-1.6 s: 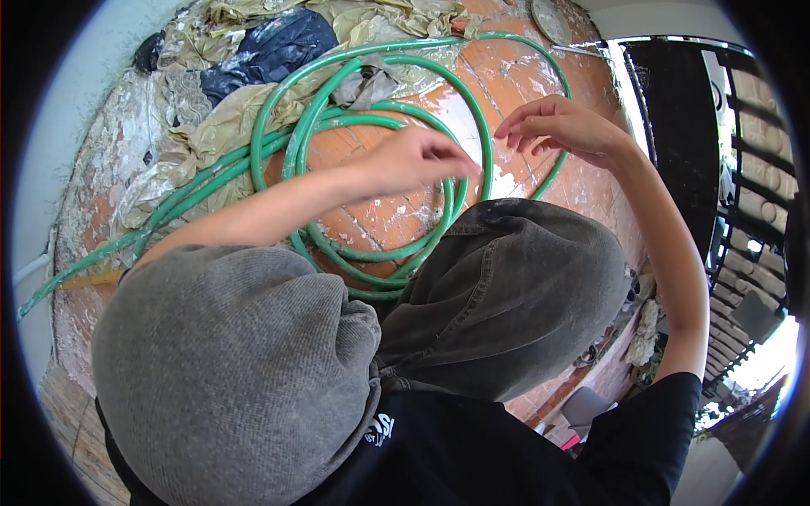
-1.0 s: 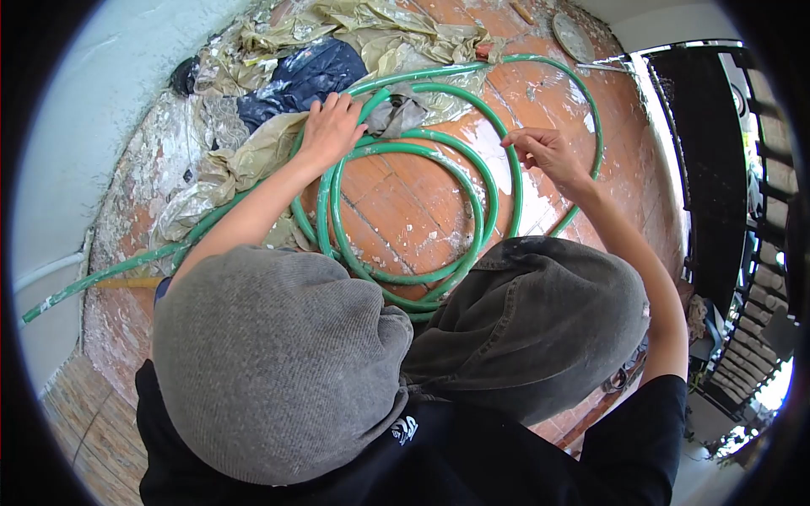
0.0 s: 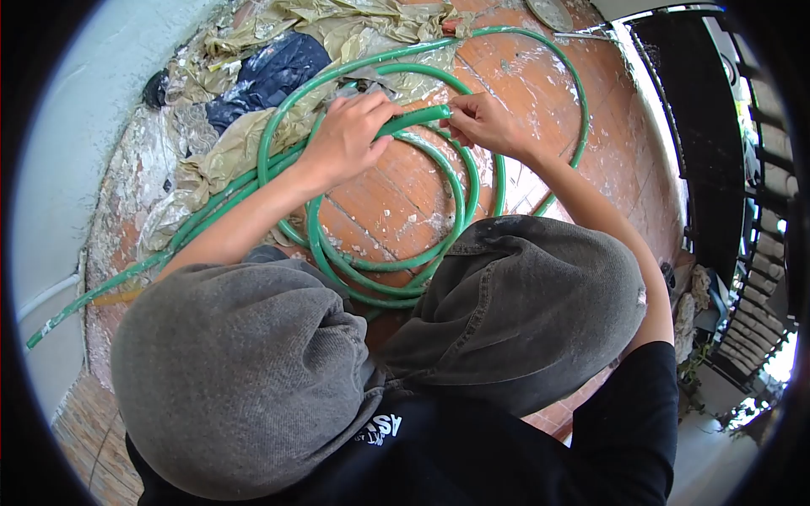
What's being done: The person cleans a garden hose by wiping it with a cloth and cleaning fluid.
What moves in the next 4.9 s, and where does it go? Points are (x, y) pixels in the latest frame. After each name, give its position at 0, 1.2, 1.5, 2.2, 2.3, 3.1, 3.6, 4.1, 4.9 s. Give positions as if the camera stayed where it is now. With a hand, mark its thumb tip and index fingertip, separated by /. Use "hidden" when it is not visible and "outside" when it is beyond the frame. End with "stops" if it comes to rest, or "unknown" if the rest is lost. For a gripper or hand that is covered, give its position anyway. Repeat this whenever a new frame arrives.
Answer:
green garden hose: (408, 120) (395, 118) (391, 114) (392, 111) (394, 110) stops
left hand: (385, 137)/(396, 112) (376, 132)/(386, 108) (372, 130)/(380, 106) stops
right hand: (448, 109)/(447, 126) (500, 211)/(506, 209) (491, 206)/(499, 206) (492, 187)/(492, 196) (485, 188)/(489, 195) (483, 210)/(488, 212) (482, 214)/(488, 214) (472, 217)/(489, 216) (486, 213)/(488, 220)

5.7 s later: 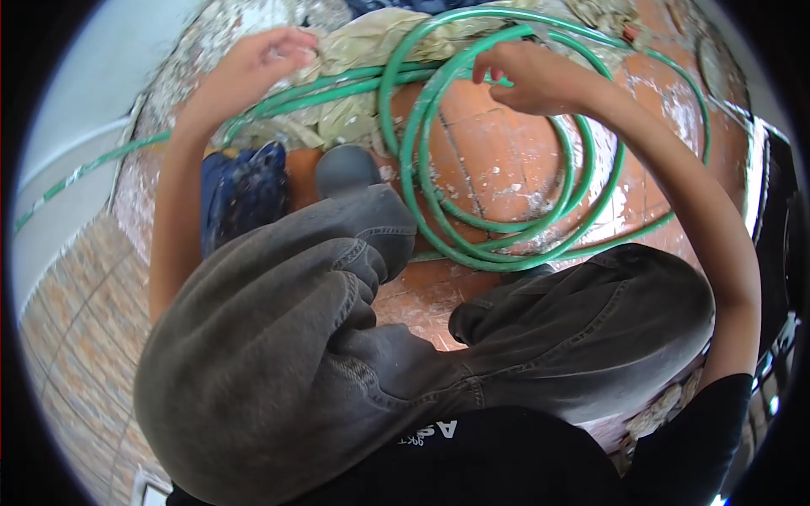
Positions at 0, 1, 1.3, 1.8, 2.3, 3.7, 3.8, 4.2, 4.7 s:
left hand: (309, 64)/(314, 52) (240, 303)/(253, 306) (239, 299)/(255, 299) (263, 291)/(281, 290) (244, 356)/(246, 341) (261, 360)/(257, 357) stops
right hand: (498, 84)/(489, 76) (376, 260)/(375, 251) (246, 351)/(245, 340) (256, 342)/(249, 334) (250, 342)/(241, 331) (263, 337)/(267, 333) (264, 337)/(271, 334) (277, 249)/(273, 234) (263, 339)/(271, 335)

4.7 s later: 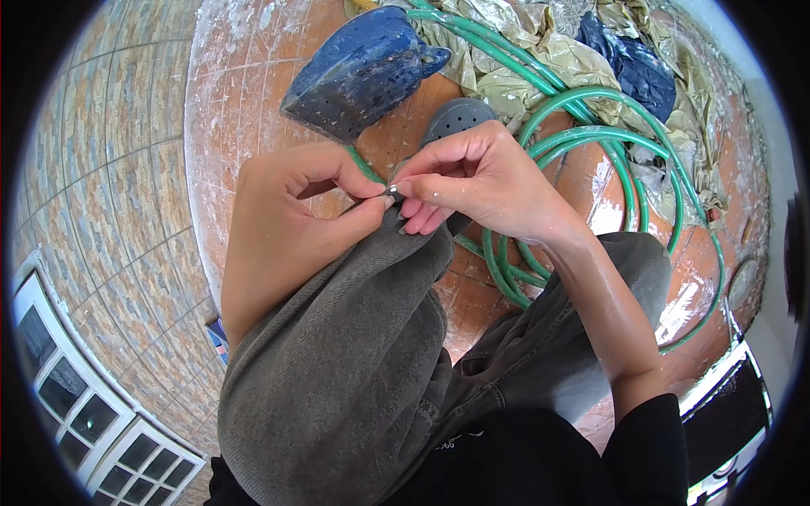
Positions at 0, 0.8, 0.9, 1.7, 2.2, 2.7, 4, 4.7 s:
left hand: (375, 202)/(366, 199) (402, 174)/(395, 172) (399, 172)/(386, 172) (346, 192)/(338, 187) (347, 192)/(342, 173) (352, 206)/(346, 134) (365, 182)/(365, 107) (379, 185)/(377, 104)
right hand: (406, 185)/(397, 190) (673, 142)/(673, 136) (675, 163)/(674, 151) (682, 123)/(668, 116) (671, 148)/(674, 138) (498, 92)/(492, 84) (399, 170)/(406, 162) (404, 166)/(409, 163)

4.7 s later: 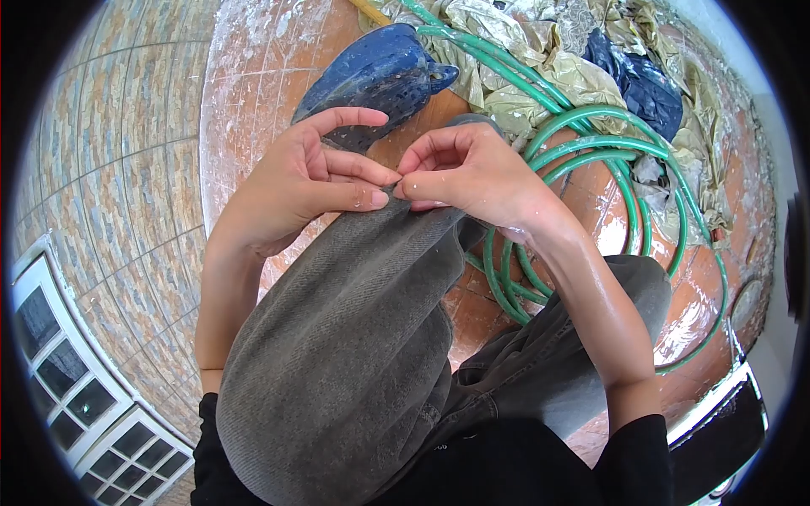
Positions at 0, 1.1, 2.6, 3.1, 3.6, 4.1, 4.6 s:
left hand: (378, 201)/(380, 124) (376, 208)/(375, 119) (701, 142)/(687, 121) (683, 106)/(668, 126) (687, 108)/(665, 121) (672, 182)/(659, 145) (665, 154)/(655, 144)
right hand: (401, 185)/(407, 181) (391, 184)/(396, 180) (675, 126)/(661, 119) (649, 112)/(641, 100) (664, 102)/(650, 101) (676, 130)/(653, 106) (676, 155)/(658, 111)

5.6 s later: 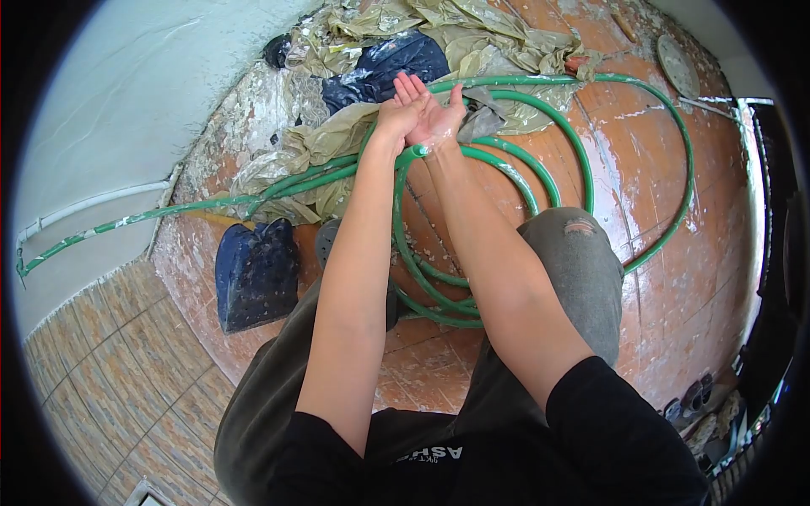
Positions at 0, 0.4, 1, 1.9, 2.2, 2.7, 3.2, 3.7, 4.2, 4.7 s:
left hand: (427, 92)/(416, 95) (422, 94)/(421, 100) (422, 104)/(421, 100) (418, 103)/(413, 98) (434, 91)/(430, 88) (428, 121)/(434, 100) (446, 116)/(452, 82) (447, 104)/(462, 74) (437, 109)/(437, 82) (408, 119)/(402, 86)
right hand: (465, 84)/(411, 73) (423, 84)/(407, 81) (436, 90)/(421, 91) (435, 94)/(421, 91) (438, 87)/(411, 84) (430, 82)/(409, 90) (413, 89)/(426, 87) (435, 69)/(429, 77) (410, 94)/(411, 96) (377, 101)/(381, 108)

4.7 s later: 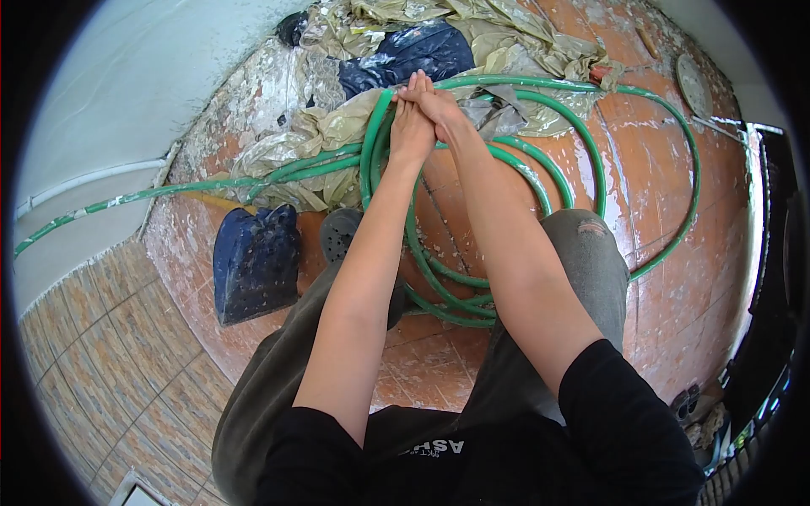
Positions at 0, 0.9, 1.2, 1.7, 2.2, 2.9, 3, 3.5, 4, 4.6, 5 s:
left hand: (432, 110)/(429, 76) (354, 76)/(365, 82) (331, 78)/(344, 86) (379, 116)/(385, 121) (374, 82)/(408, 64) (335, 98)/(393, 94) (332, 102)/(390, 97) (323, 107)/(382, 101) (321, 106)/(382, 96) (321, 107)/(381, 99) (316, 109)/(375, 99)
right hand: (401, 89)/(403, 96) (404, 75)/(386, 85) (397, 80)/(384, 90) (391, 74)/(372, 95) (365, 105)/(368, 116) (380, 94)/(386, 104) (381, 96)/(382, 103) (380, 95)/(377, 104) (379, 94)/(375, 101) stops

